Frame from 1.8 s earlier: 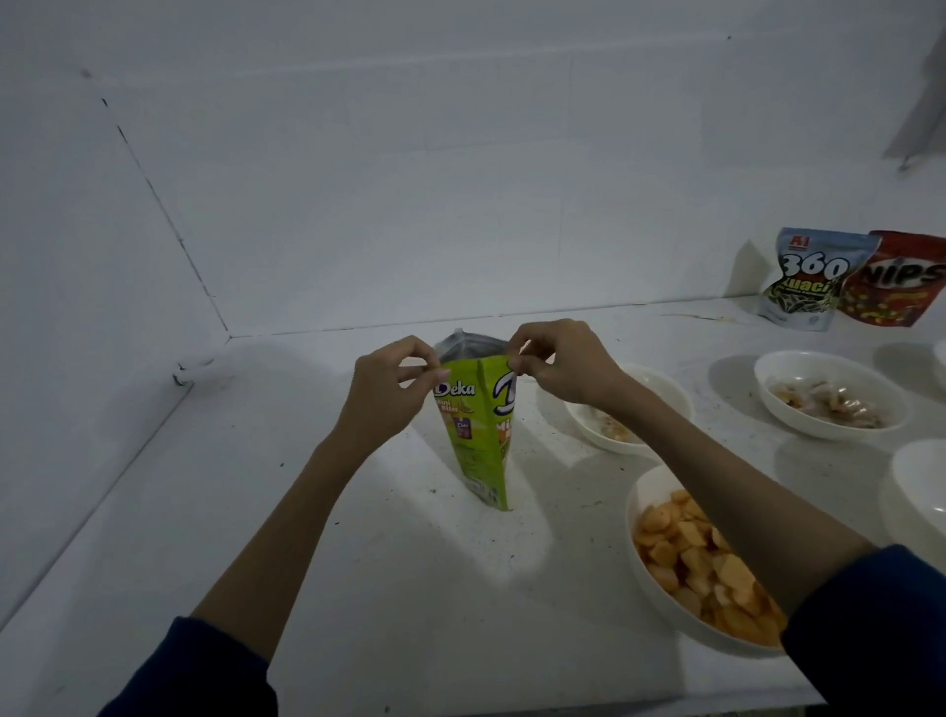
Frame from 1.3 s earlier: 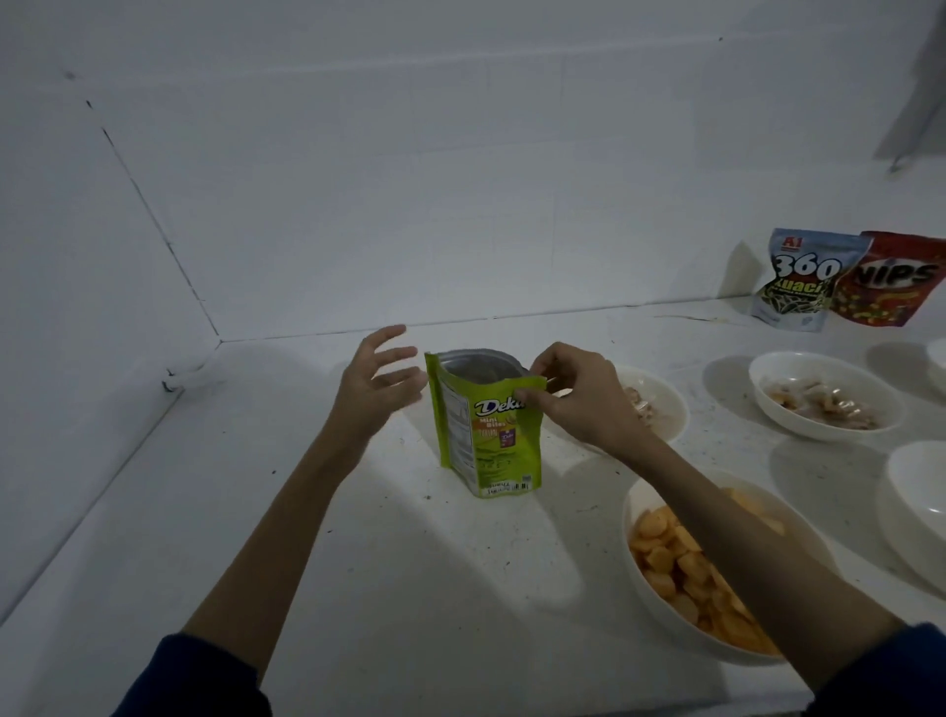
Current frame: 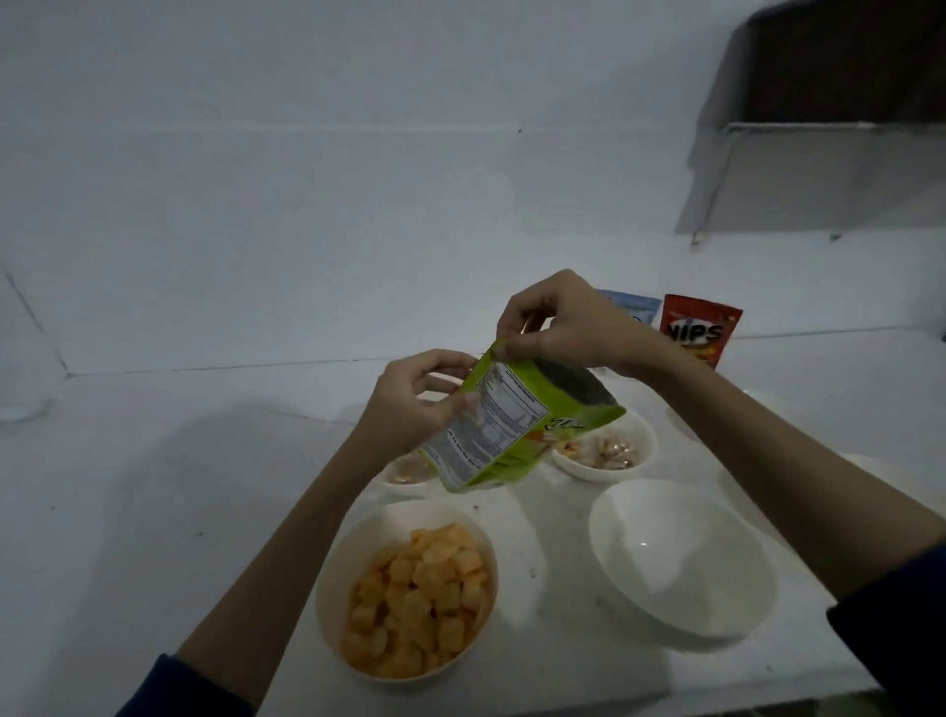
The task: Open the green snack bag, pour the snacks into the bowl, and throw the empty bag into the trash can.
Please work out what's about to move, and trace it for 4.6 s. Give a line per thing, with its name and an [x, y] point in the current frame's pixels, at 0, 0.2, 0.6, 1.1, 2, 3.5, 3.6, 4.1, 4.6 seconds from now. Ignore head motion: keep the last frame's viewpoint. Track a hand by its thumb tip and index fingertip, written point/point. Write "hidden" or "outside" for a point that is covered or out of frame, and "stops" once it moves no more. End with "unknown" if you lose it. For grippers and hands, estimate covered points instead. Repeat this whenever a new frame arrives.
green Deka snack bag: [510, 421] [629, 432] [659, 453] [654, 509] [715, 550] [790, 507] [801, 502] [801, 508] outside
left hand: [478, 396]/[482, 368] [524, 458]/[516, 441] [510, 421]/[527, 420] [545, 429]/[553, 432] [590, 442]/[602, 443] [670, 460]/[651, 413] [666, 440]/[672, 421] [689, 425]/[676, 397] outside
right hand: [495, 347]/[499, 347] [570, 338]/[572, 338] [680, 381]/[687, 379] [694, 447]/[699, 449] [752, 481]/[751, 487] [759, 463]/[736, 455] [767, 456]/[743, 432] [778, 402]/[771, 395] outside

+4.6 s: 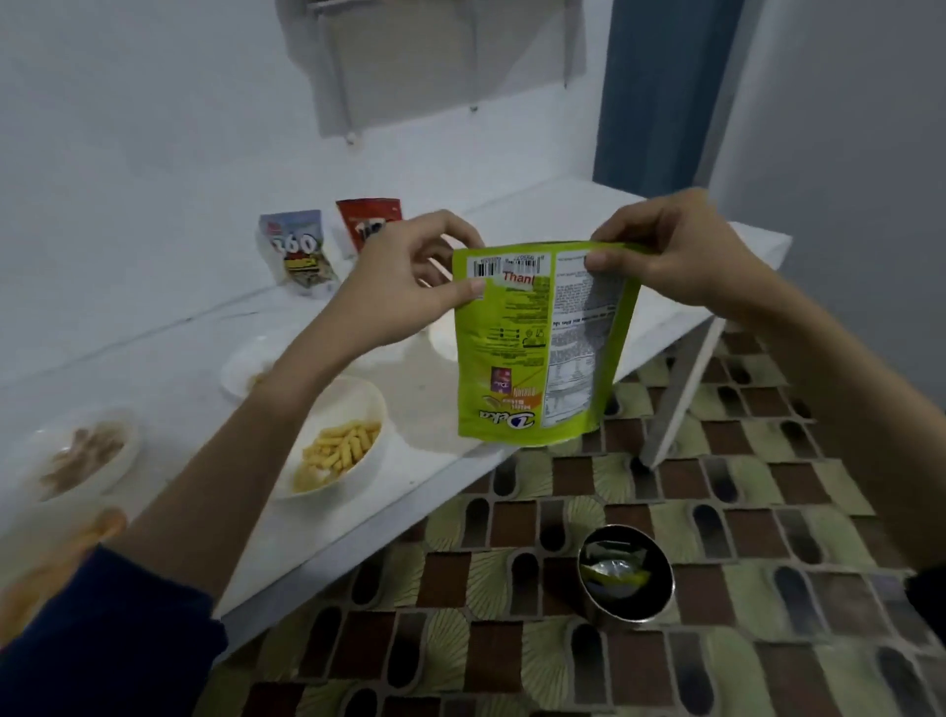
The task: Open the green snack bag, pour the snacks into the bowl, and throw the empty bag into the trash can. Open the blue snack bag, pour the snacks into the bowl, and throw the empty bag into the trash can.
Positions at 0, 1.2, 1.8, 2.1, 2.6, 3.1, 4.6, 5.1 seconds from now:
green Deka snack bag: [541, 343] [639, 569] [689, 531] [689, 531] hidden hidden hidden hidden
blue and yellow 360 snack bag: [299, 248] [299, 248] [299, 248] [299, 248] [299, 248] [310, 253] [377, 337] [373, 336]
left hand: [486, 283]/[484, 254] [617, 572]/[622, 563] [646, 438]/[635, 444] [580, 310]/[563, 309] [325, 253]/[316, 254] [279, 229]/[277, 204] [365, 293]/[354, 291] [353, 269]/[351, 275]
right hand: [586, 258]/[581, 250] [655, 573]/[650, 566] [684, 435]/[689, 437] [611, 299]/[610, 302] [386, 233]/[390, 235] [308, 216]/[319, 208] [354, 264]/[354, 266] [345, 267]/[363, 267]

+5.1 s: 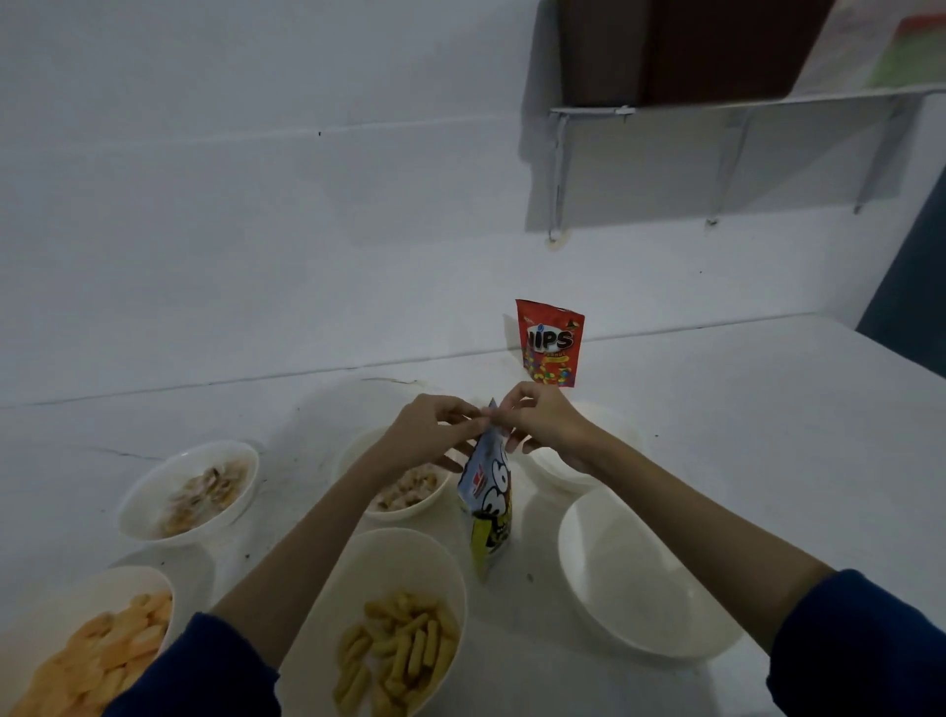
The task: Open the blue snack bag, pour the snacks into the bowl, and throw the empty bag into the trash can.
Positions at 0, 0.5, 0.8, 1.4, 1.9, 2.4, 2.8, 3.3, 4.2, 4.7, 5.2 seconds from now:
blue and yellow 360 snack bag: [488, 492] [488, 501] [487, 502] [488, 496] [498, 487] [497, 482] [498, 476] [503, 473] [547, 445] [539, 508] [575, 537]
left hand: [490, 417]/[486, 416] [481, 429]/[484, 416] [480, 439]/[481, 423] [464, 460]/[481, 444] [478, 441]/[466, 445] [459, 434]/[473, 394] [471, 431]/[469, 426] [490, 435]/[488, 425] [474, 461]/[475, 457] [469, 471]/[482, 469] [523, 487]/[535, 485]
right hand: [482, 410]/[503, 414] [490, 418]/[497, 413] [493, 435]/[490, 435] [501, 460]/[493, 458] [515, 455]/[515, 447] [513, 474]/[534, 416] [523, 445]/[528, 444] [517, 402]/[522, 373] [560, 377]/[564, 377] [627, 472]/[634, 478] [671, 507]/[675, 514]

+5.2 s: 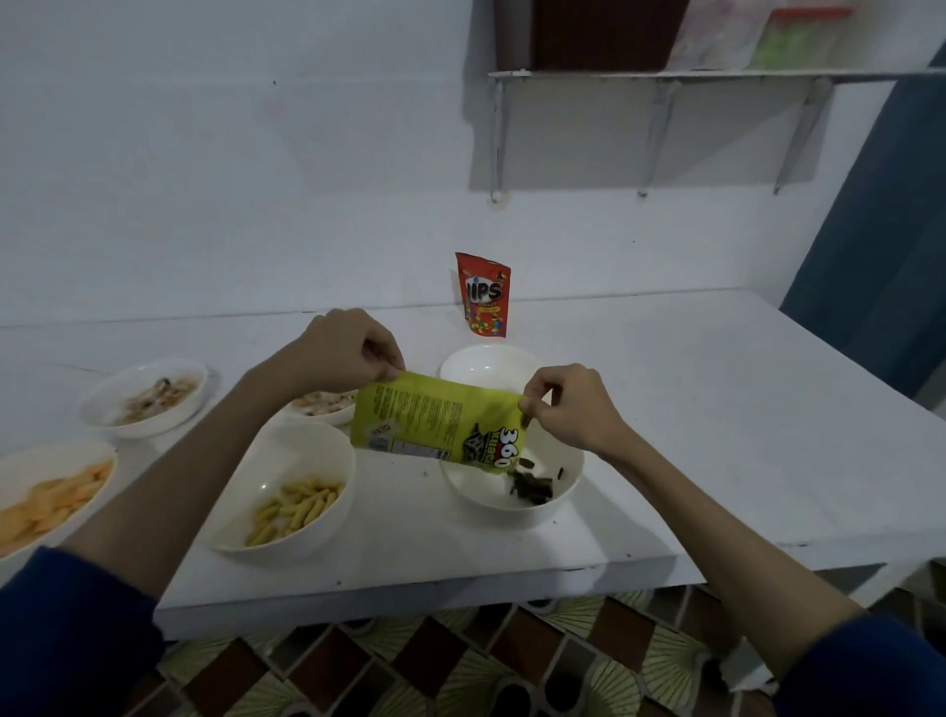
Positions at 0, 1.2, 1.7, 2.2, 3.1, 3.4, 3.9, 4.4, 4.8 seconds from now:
blue and yellow 360 snack bag: [440, 421] [435, 394] [464, 387] [502, 384] [500, 401] [596, 377] outside outside outside
left hand: [394, 373]/[403, 372] [423, 321]/[434, 325] [469, 319]/[478, 324] [472, 363]/[474, 333] [479, 342]/[479, 330] [555, 315]/[567, 263] [696, 697]/[696, 684] outside outside
right hand: [521, 402]/[523, 408] [532, 408]/[522, 408] [494, 397]/[505, 389] [535, 392]/[528, 380] [530, 341]/[531, 334] [637, 311]/[631, 302] outside outside outside

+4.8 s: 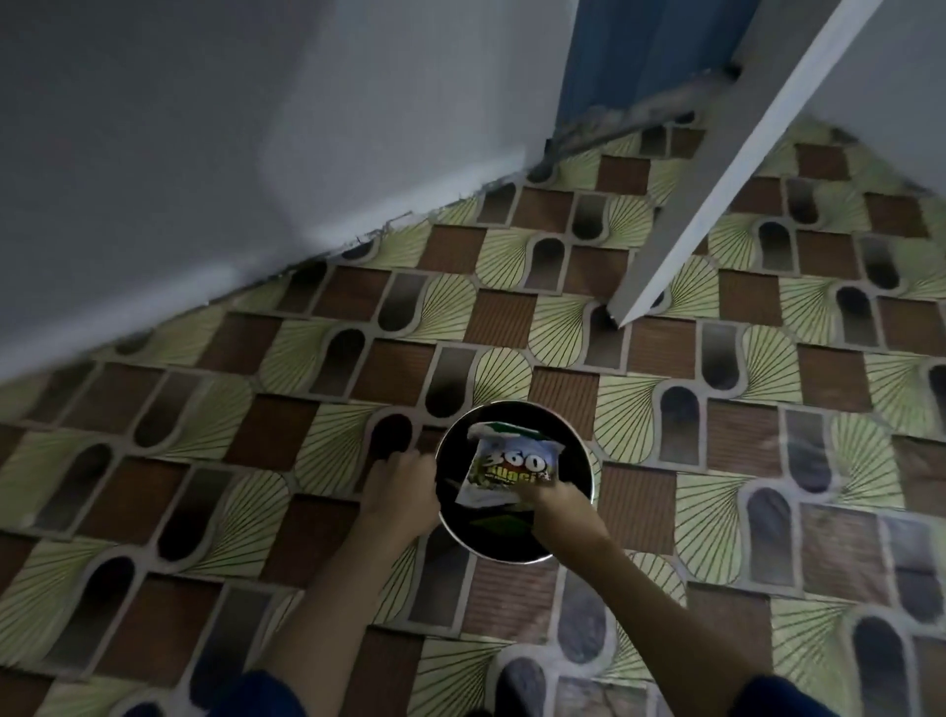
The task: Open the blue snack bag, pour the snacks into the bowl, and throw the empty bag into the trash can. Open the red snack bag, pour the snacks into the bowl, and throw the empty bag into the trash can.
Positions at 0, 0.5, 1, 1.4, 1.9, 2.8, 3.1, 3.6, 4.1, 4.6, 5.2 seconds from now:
blue and yellow 360 snack bag: [508, 470] [494, 501] [498, 464] [521, 468] hidden hidden hidden hidden hidden hidden hidden
left hand: [434, 476]/[432, 484] [433, 475]/[445, 460] [458, 471]/[456, 459] [367, 303]/[346, 332] unknown
right hand: [530, 507]/[516, 489] [531, 521]/[524, 526] [519, 475]/[517, 460] [530, 285]/[556, 310] unknown

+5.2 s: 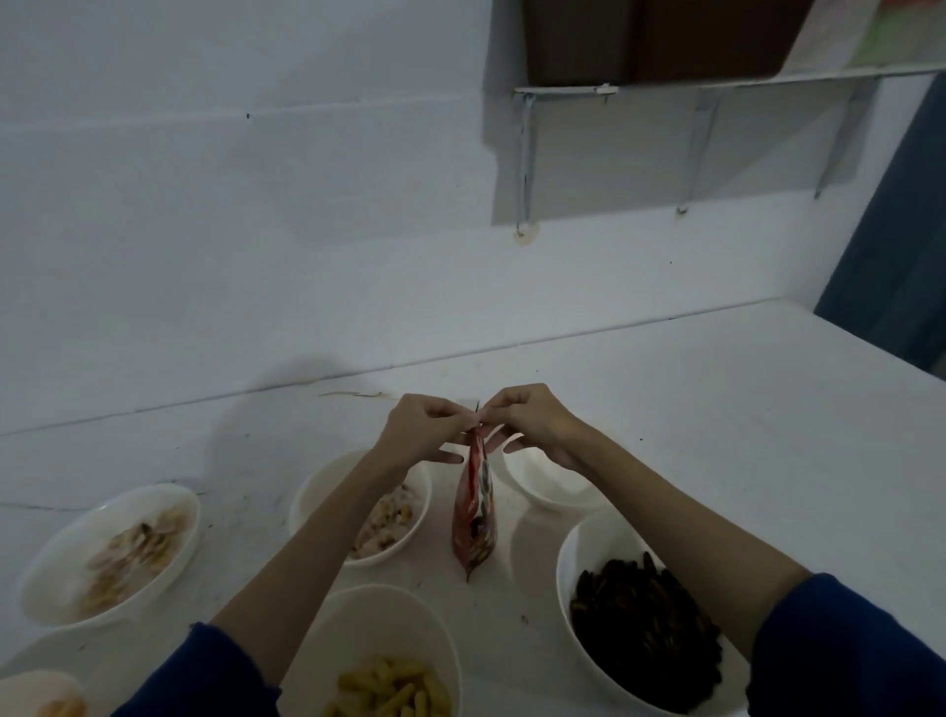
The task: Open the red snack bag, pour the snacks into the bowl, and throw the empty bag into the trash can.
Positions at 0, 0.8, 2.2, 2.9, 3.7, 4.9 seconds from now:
red Nips snack bag: [475, 500] [474, 501] [475, 502] [478, 497] [478, 495] [528, 399]
left hand: [479, 419]/[480, 421] [474, 427]/[478, 412] [468, 467]/[468, 458] [459, 462]/[450, 445] [450, 438]/[458, 430] [482, 396]/[482, 390]
right hand: [477, 417]/[478, 423] [485, 423]/[482, 418] [487, 471]/[483, 467] [494, 486]/[496, 448] [491, 482]/[506, 477] [525, 317]/[526, 335]

